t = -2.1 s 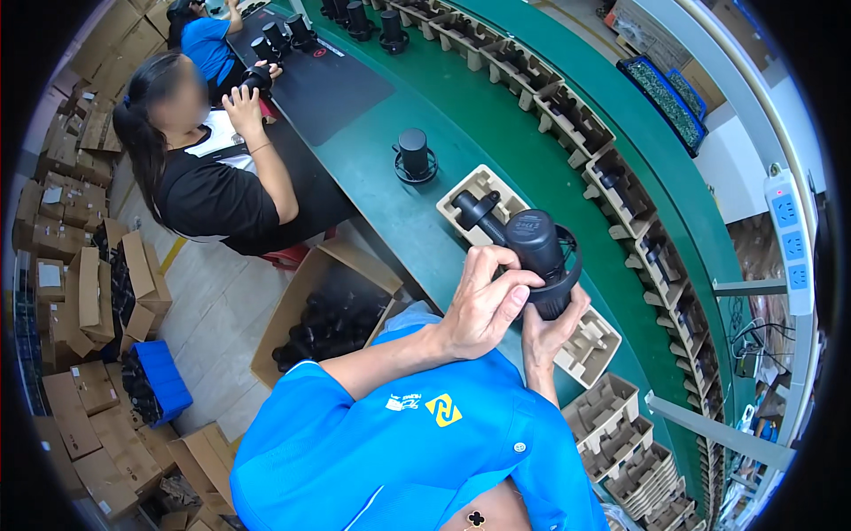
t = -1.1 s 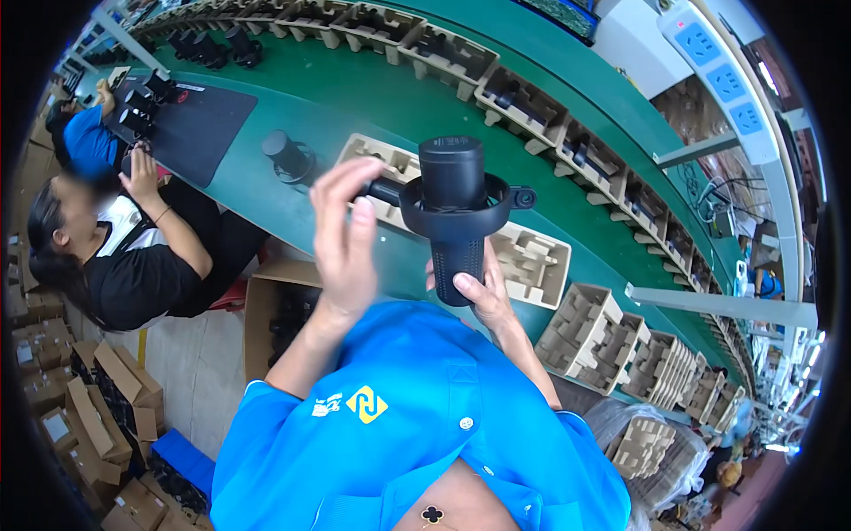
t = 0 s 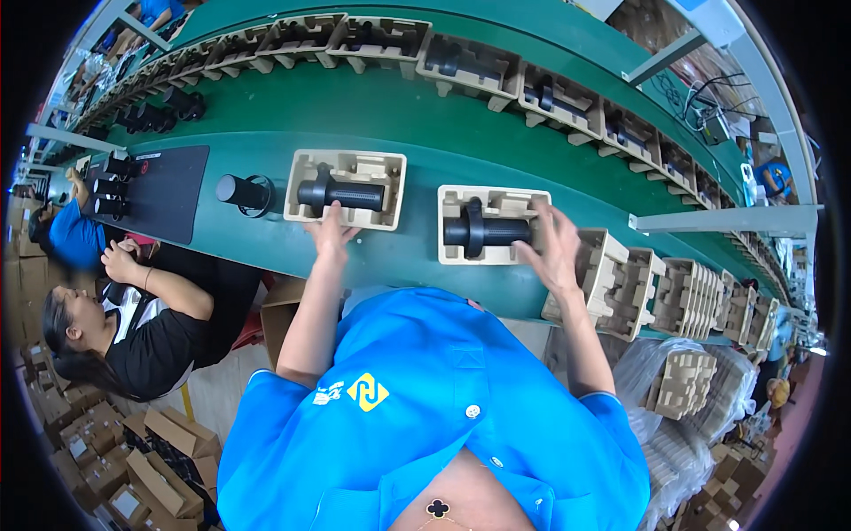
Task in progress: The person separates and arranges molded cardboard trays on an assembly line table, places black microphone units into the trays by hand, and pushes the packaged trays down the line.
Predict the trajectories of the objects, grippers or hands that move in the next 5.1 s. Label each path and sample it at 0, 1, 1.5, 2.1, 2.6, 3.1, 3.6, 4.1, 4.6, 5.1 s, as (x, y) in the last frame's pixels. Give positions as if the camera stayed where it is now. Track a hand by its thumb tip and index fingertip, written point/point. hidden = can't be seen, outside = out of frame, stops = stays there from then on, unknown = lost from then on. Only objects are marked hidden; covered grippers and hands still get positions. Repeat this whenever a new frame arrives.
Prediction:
black microphone with ring mount: (485, 231) (480, 184) stops
cardboard tray with microphone: (346, 190) (381, 159) (370, 154) stops
molded cardboard tray: (495, 223) (488, 180) stops
molded cardboard tray: (592, 275) (576, 274) (562, 246) (341, 261) (329, 254) (320, 229) stops
black microphone with ring mount: (246, 194) (246, 194) (246, 194) (246, 194) (246, 194) (246, 194) (296, 186) (424, 178) (428, 210) (408, 230)
left hand: (338, 201)/(318, 205) (378, 173)/(347, 181) (365, 233)/(375, 229) (292, 278)/(306, 262) (311, 263)/(305, 231) (274, 187)/(219, 200) (348, 198)/(343, 145) (331, 212)/(331, 169) (394, 254)/(363, 180) (349, 269)/(369, 246)
right hand: (522, 245)/(538, 206) (576, 241)/(609, 234) (573, 277)/(594, 258) (358, 239)/(353, 212) (387, 268)/(395, 249) (415, 265)/(411, 283) (349, 219)/(372, 162) (498, 173)/(445, 151) (500, 211)/(477, 168) (470, 220)/(476, 181)

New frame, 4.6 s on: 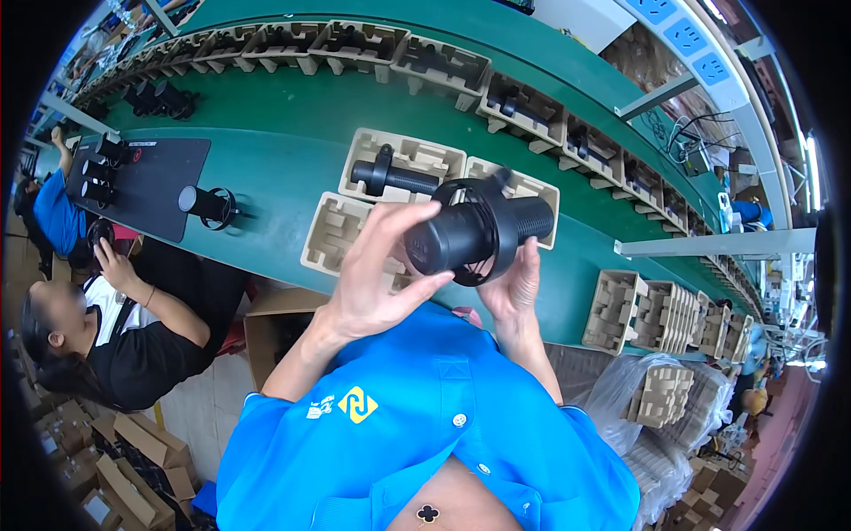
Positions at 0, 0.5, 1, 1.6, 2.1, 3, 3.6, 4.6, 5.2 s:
black microphone with ring mount: (496, 209) (496, 209) (496, 209) (508, 209) (593, 233) (611, 242) stops
cardboard tray with microphone: (402, 170) (402, 170) (402, 170) (412, 169) (531, 198) (555, 209) stops
molded cardboard tray: (521, 196) (521, 196) (521, 196) (518, 205) (601, 232) (614, 246) stops
molded cardboard tray: (346, 238) (346, 238) (346, 238) (371, 244) (355, 237) (473, 178) (460, 178) stops
black microphone with ring mount: (479, 232) (438, 251) (355, 244) (361, 250) (340, 242) (459, 181) (450, 181) stops
molded cardboard tray: (614, 309) (614, 309) (614, 309) (614, 309) (614, 309) (622, 319) (527, 307) (417, 292) (417, 292)
black microphone with ring mount: (209, 204) (209, 204) (209, 204) (209, 204) (209, 204) (209, 204) (209, 204) (396, 268) (409, 279)
left hand: (443, 272)/(424, 199) (384, 285)/(417, 264) (317, 232)/(305, 223) (324, 214)/(311, 193) (289, 221)/(283, 195) (426, 141)/(400, 125) (220, 209)/(179, 238) (443, 275)/(451, 223) (378, 296)/(379, 258)
right hand: (535, 237)/(505, 194) (497, 243)/(495, 205) (410, 241)/(423, 249) (451, 228)/(447, 208) (553, 243)/(551, 232) (623, 314)/(643, 313) (536, 327)/(529, 324) (454, 246)/(457, 232) (445, 292)/(437, 252)

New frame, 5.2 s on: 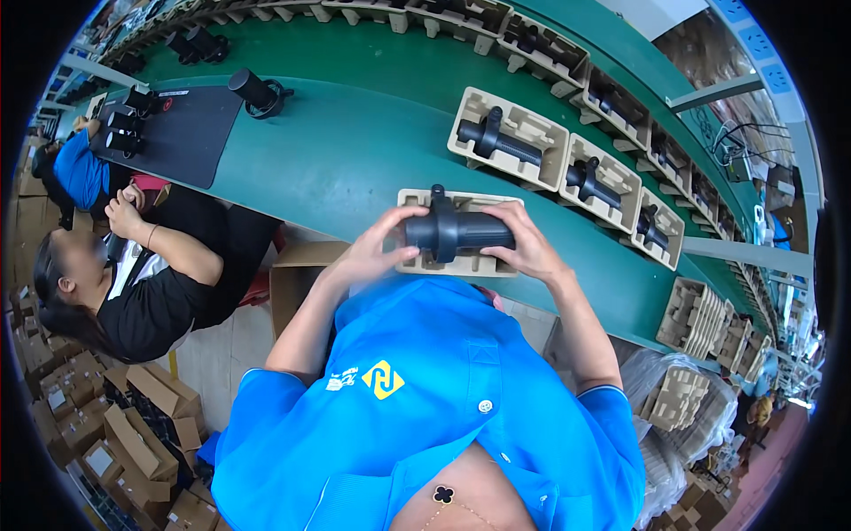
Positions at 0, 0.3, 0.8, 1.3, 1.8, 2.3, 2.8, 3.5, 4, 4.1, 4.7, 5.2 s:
molded cardboard tray: (461, 235) (461, 227) (601, 228) (680, 230) (693, 236) stops
black microphone with ring mount: (456, 231) (450, 230) (585, 228) (673, 226) (687, 236) stops
stack of cardboard trays: (694, 319) (694, 319) (694, 319) (696, 322) (680, 325) (633, 298) (545, 274) (523, 270) (522, 267) (522, 267) (522, 267) (534, 266)
cardboard tray with microphone: hidden hidden hidden hidden hidden hidden hidden (521, 18) (411, 1) stops
left hand: (417, 248)/(423, 209) (395, 223)/(385, 207) (497, 204)/(510, 175) (636, 194)/(637, 175) (629, 285)/(623, 274) (610, 273)/(596, 253) (497, 233)/(478, 213) (477, 199)/(455, 164) (455, 37)/(460, 22) (455, 40)/(456, 28) (457, 47)/(455, 14) (475, 235)/(464, 235)
right hand: (487, 253)/(484, 209) (483, 257)/(483, 222) (600, 272)/(618, 255) (684, 323)/(695, 327) (655, 339)/(668, 329) (669, 326)/(652, 323) (593, 302)/(588, 295) (589, 306)/(583, 305) (646, 232)/(654, 224) (605, 142)/(615, 126) (586, 116)/(594, 98) (592, 297)/(591, 301)

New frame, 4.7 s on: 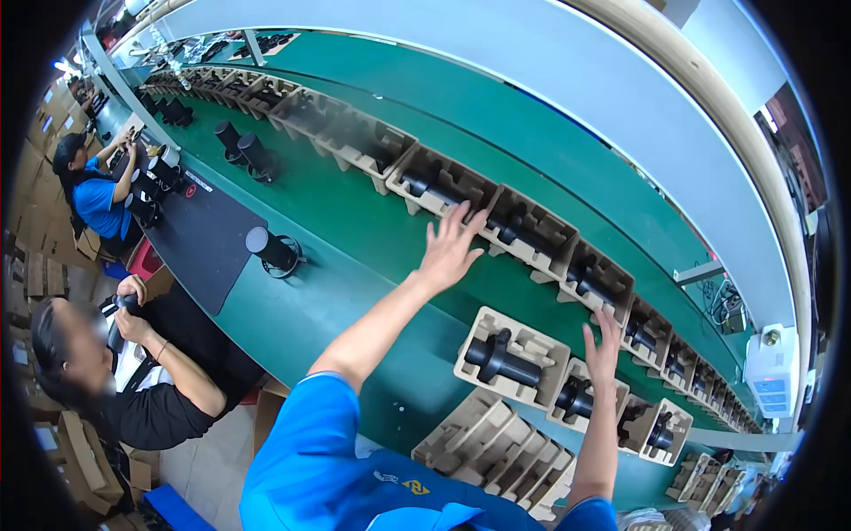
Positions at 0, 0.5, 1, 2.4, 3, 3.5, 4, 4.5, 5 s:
stack of cardboard trays: (495, 454) (507, 457) (535, 455) (572, 498) (617, 498) (622, 486) stops
molded cardboard tray: hidden hidden (432, 431) (397, 419) stops
molded cardboard tray: hidden hidden hidden hidden (575, 486) (546, 480) (569, 457) (371, 288) (376, 280)
molded cardboard tray: hidden hidden hidden hidden (597, 491) (571, 481) (590, 472) (572, 437) (462, 368)
left hand: (477, 249)/(482, 213) (457, 441)/(448, 432) (408, 449)/(411, 433) (558, 499)/(546, 473) (581, 476)/(578, 470) (554, 478)/(553, 466) (533, 476)/(528, 453) (375, 305)/(380, 301) (379, 384)/(375, 346)
right hand: (587, 329)/(599, 309) (558, 482)/(558, 480) (591, 480)/(585, 468) (606, 517)/(602, 505) (630, 520)/(627, 512) (636, 509)/(643, 508) (600, 496)/(614, 474) (629, 473)/(624, 442) (501, 392)/(508, 371)

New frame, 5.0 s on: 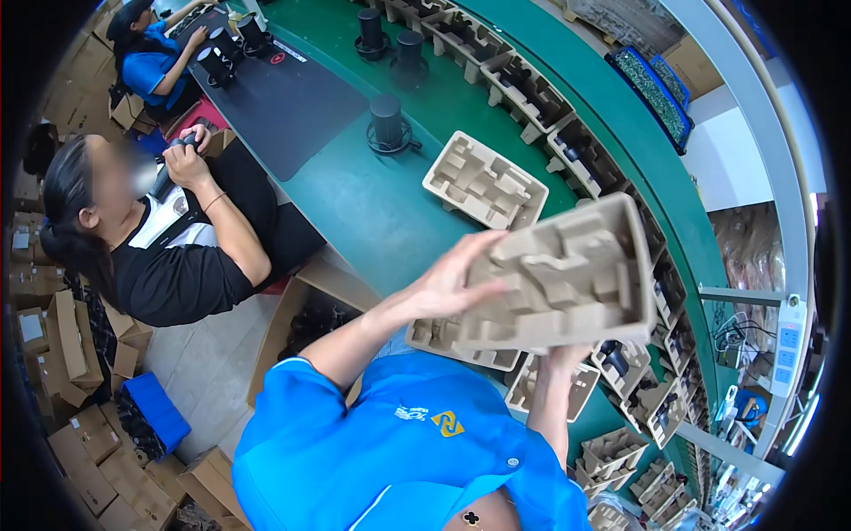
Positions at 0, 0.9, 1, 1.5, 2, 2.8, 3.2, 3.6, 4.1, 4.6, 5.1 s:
molded cardboard tray: (558, 281) (576, 268) (607, 278) (632, 355) (638, 338) (636, 355) (652, 355) stops
black microphone with ring mount: (388, 126) (384, 120) (392, 108) (684, 320) (657, 362) (660, 364) (648, 360) (651, 348) stops
black microphone with ring mount: (410, 58) (410, 58) (410, 58) (410, 58) (410, 58) (410, 58) (410, 58) (410, 58) (427, 81) (502, 120) (510, 215)
left hand: (500, 272)/(504, 234) (406, 118)/(382, 102) (411, 104)/(389, 86) (668, 332)/(711, 311) (645, 398)/(678, 390) (637, 341)/(674, 352) (638, 357)/(660, 343) (488, 226)/(488, 201) (438, 86)/(407, 58) (534, 109)/(513, 80) (511, 186)/(502, 138)
right hand: (581, 315)/(584, 300) (606, 327)/(613, 322) (626, 331)/(633, 325) (638, 392)/(640, 390) (639, 387)/(644, 380) (644, 386)/(648, 381) (655, 393)/(650, 384) (640, 410)/(643, 406) (574, 376)/(591, 363) (561, 277)/(571, 260) (574, 201)/(560, 196)

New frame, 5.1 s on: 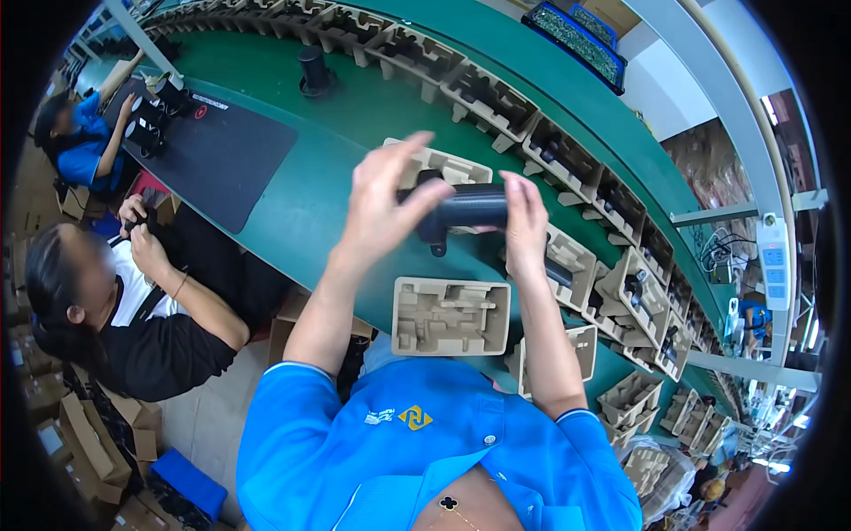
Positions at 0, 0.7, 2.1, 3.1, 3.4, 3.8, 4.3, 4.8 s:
molded cardboard tray: (565, 358) (565, 358) (565, 358) (565, 358) (565, 358) (565, 358) (565, 358) (548, 352)
molded cardboard tray: (445, 169) (445, 169) (445, 169) (445, 169) (445, 169) (445, 169) (437, 194) (571, 238)
black microphone with ring mount: (455, 208) (554, 318) (609, 383) (545, 314) (467, 183) (414, 176) (419, 199) (555, 236)
left hand: (444, 185)/(424, 139) (550, 338)/(541, 288) (564, 325)/(567, 292) (513, 282)/(509, 268) (424, 155)/(417, 157) (367, 149)/(354, 146) (375, 177)/(363, 184) (518, 198)/(506, 201)
right hand: (514, 178)/(500, 175) (616, 311)/(579, 296) (581, 410)/(612, 418) (563, 326)/(561, 311) (552, 298)/(551, 274) (526, 301)/(523, 285) (552, 339)/(555, 329) (569, 365)/(571, 358)

